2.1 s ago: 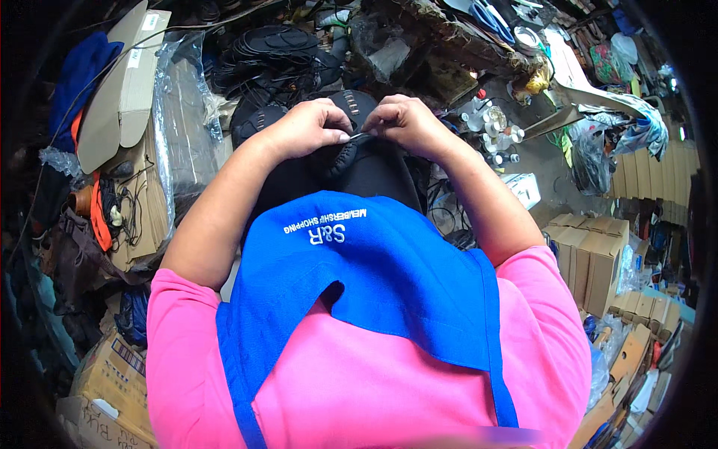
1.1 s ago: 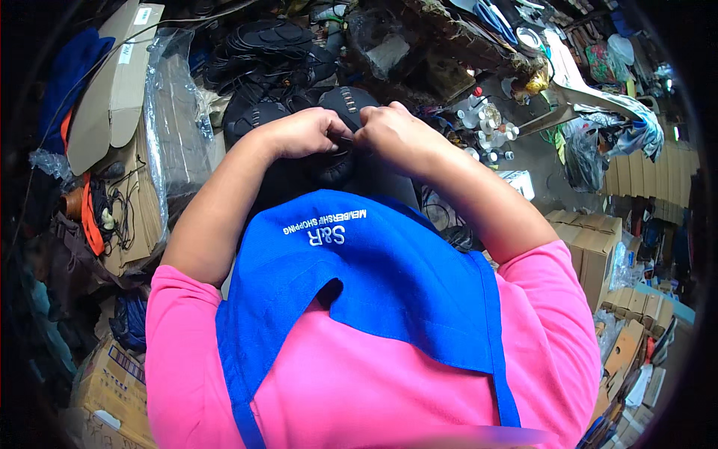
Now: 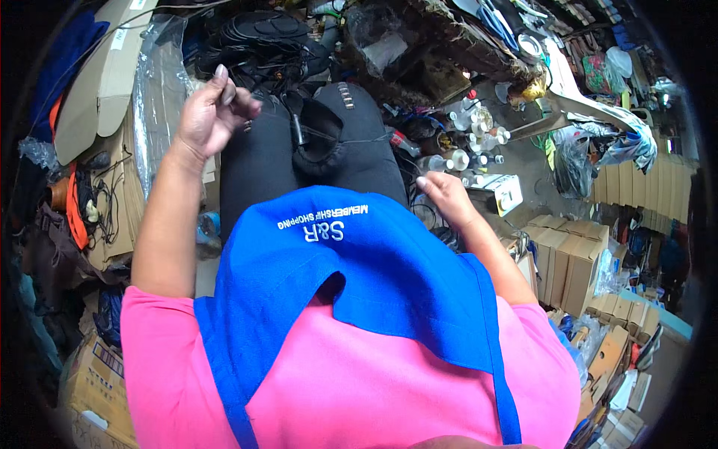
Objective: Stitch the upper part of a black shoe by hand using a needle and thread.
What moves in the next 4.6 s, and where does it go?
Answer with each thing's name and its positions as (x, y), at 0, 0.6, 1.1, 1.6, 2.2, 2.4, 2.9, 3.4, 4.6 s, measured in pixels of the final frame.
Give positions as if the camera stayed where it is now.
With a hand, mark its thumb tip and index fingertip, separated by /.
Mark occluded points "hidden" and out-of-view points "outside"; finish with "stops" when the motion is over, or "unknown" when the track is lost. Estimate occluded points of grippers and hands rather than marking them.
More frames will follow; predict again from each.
black shoe: (317, 137) (326, 131) (323, 136) (328, 147) (323, 145) (325, 147) (327, 145) (331, 149) (332, 135)
needle with black thread: (413, 172) (351, 143) (361, 151) (358, 148) (354, 135) (358, 136) (355, 135) (360, 140) (345, 141)
left hand: (220, 70)/(225, 100) (310, 167)/(318, 152) (310, 129)/(319, 115) (352, 131)/(341, 123) (335, 128)/(345, 127) (337, 130)/(347, 128) (337, 131)/(349, 127) (339, 142)/(354, 134) (317, 144)/(329, 135)
right hand: (424, 181)/(424, 184) (360, 146)/(372, 141) (372, 161)/(402, 166) (363, 156)/(388, 156) (381, 148)/(366, 133) (385, 146)/(369, 133) (379, 143)/(365, 132) (379, 146)/(366, 141) (375, 147)/(361, 139)

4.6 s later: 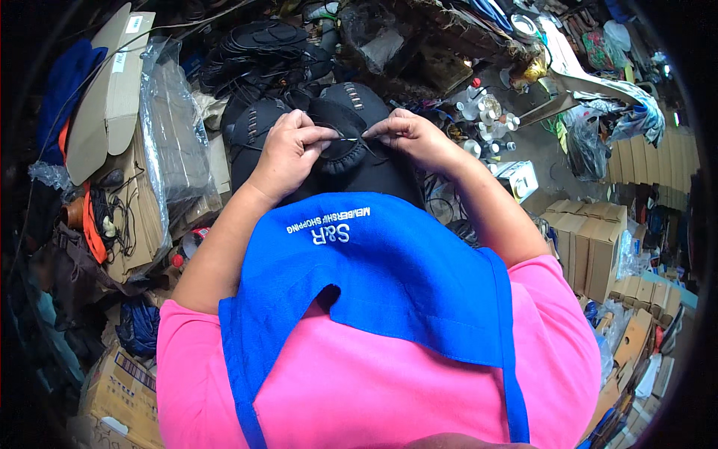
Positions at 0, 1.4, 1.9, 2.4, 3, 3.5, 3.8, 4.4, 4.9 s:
needle with black thread: (351, 139) (354, 139) (358, 137) (359, 137) (378, 129) (379, 132) (379, 132) (356, 132) (424, 119)
left hand: (324, 144)/(335, 135) (326, 148)/(335, 141) (341, 147)/(342, 137) (332, 140)/(332, 132) (342, 139)/(343, 132) (340, 141)/(344, 134) (340, 141)/(345, 134) (334, 143)/(337, 137) (203, 157)/(205, 155)
right hand: (383, 143)/(367, 136) (383, 147)/(369, 136) (373, 144)/(365, 134) (372, 138)/(381, 137) (396, 149)/(397, 140) (392, 150)/(393, 139) (385, 156)/(389, 148) (379, 142)/(374, 134) (438, 122)/(437, 120)

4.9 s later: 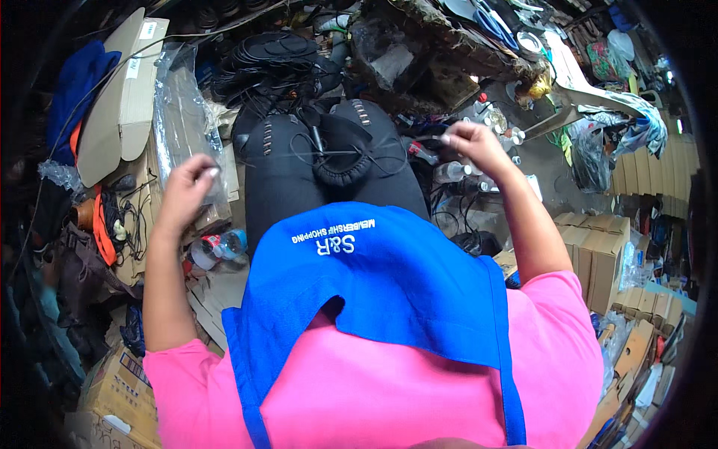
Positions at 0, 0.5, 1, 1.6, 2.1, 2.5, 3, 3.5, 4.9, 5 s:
black shoe: (340, 147) (340, 147) (340, 147) (345, 160) (345, 164) (344, 168) (345, 156) (333, 148) (344, 149) (347, 148)
needle with black thread: (431, 137) (408, 160) (401, 143) (373, 147) (369, 154) (365, 156) (365, 159) (444, 128) (357, 158) (362, 159)
left hand: (215, 168)/(218, 167) (166, 134)/(179, 138) (289, 137)/(295, 120) (359, 149)/(355, 144) (353, 153)/(360, 149) (351, 164)/(364, 154) (345, 152)/(343, 130) (232, 120)/(241, 140) (330, 185)/(331, 170) (330, 184)/(333, 166)
right hand: (444, 139)/(443, 137) (424, 156)/(433, 155) (420, 149)/(413, 141) (388, 148)/(383, 142) (380, 163)/(374, 153) (393, 163)/(377, 158) (377, 162)/(371, 151) (465, 128)/(456, 128) (364, 160)/(376, 152) (369, 162)/(382, 157)

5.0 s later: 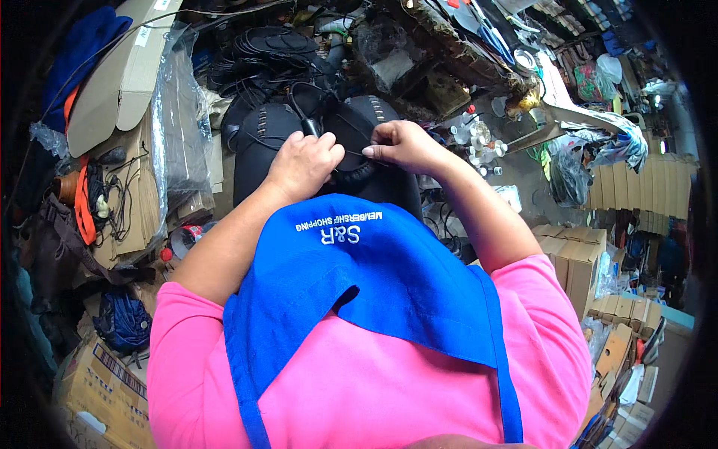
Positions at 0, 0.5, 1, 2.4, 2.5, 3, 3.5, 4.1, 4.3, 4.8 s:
black shoe: (347, 141) (343, 145) (343, 145) (342, 141) (338, 131) (348, 119) (354, 122) (348, 132) (349, 134) (345, 138)
needle with black thread: (359, 154) (379, 154) (432, 148) (357, 164) (357, 163) (371, 157) (375, 148) (374, 165) (383, 174) (384, 173)
left hand: (325, 176)/(330, 158) (290, 165)/(283, 147) (248, 85)/(283, 99) (309, 109)/(290, 101) (296, 103)/(283, 97) (301, 102)/(285, 92) (341, 117)/(331, 100) (351, 192)/(350, 178) (350, 195)/(352, 176) (349, 188)/(345, 174)
right hand: (366, 157)/(378, 154) (389, 159)/(397, 149) (438, 141)/(435, 152) (365, 163)/(373, 155) (367, 163)/(379, 154) (377, 152)/(382, 161) (373, 150)/(383, 155) (379, 171)/(401, 173) (391, 183)/(405, 183) (391, 183)/(416, 188)

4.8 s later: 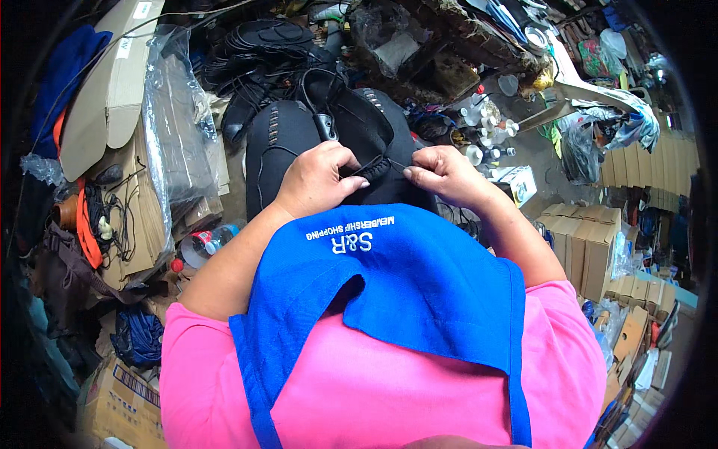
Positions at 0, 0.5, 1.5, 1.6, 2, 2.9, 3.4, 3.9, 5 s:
black shoe: (352, 130) (343, 128) (357, 149) (357, 149) (356, 149) (353, 150) (350, 136) (355, 135) (357, 136)
needle with black thread: (397, 165) (452, 151) (390, 148) (387, 148) (382, 146) (382, 145) (380, 147) (368, 148) (374, 147)
left hand: (361, 183)/(355, 168) (239, 103)/(240, 96) (368, 141)/(379, 139) (368, 142)/(380, 139) (370, 144)/(381, 139) (368, 148)/(378, 136) (308, 166)/(325, 151) (338, 155)/(349, 146) (350, 146)/(361, 143)
right hand: (405, 175)/(432, 179) (457, 177)/(472, 183) (420, 160)/(406, 149) (417, 164)/(404, 151) (413, 159)/(395, 146) (398, 150)/(388, 145) (402, 164)/(387, 147) (403, 160)/(385, 148) (399, 152)/(382, 145)

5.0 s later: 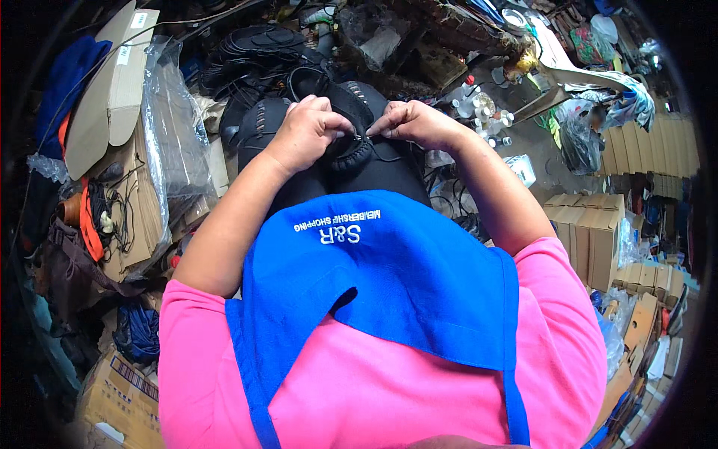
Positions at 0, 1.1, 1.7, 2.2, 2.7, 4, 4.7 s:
needle with black thread: (360, 136) (364, 135) (359, 135) (359, 137) (359, 136) (364, 134) (399, 124)
left hand: (336, 136)/(347, 132) (348, 141)/(345, 134) (345, 117)/(341, 112) (344, 144)/(344, 135) (332, 140)/(332, 133) (294, 145)/(301, 143) (218, 160)/(225, 167)
right hand: (386, 139)/(368, 133) (375, 141)/(365, 134) (379, 146)/(367, 135) (374, 142)/(364, 134) (376, 135)/(382, 131) (397, 133)/(390, 130) (421, 123)/(425, 132)

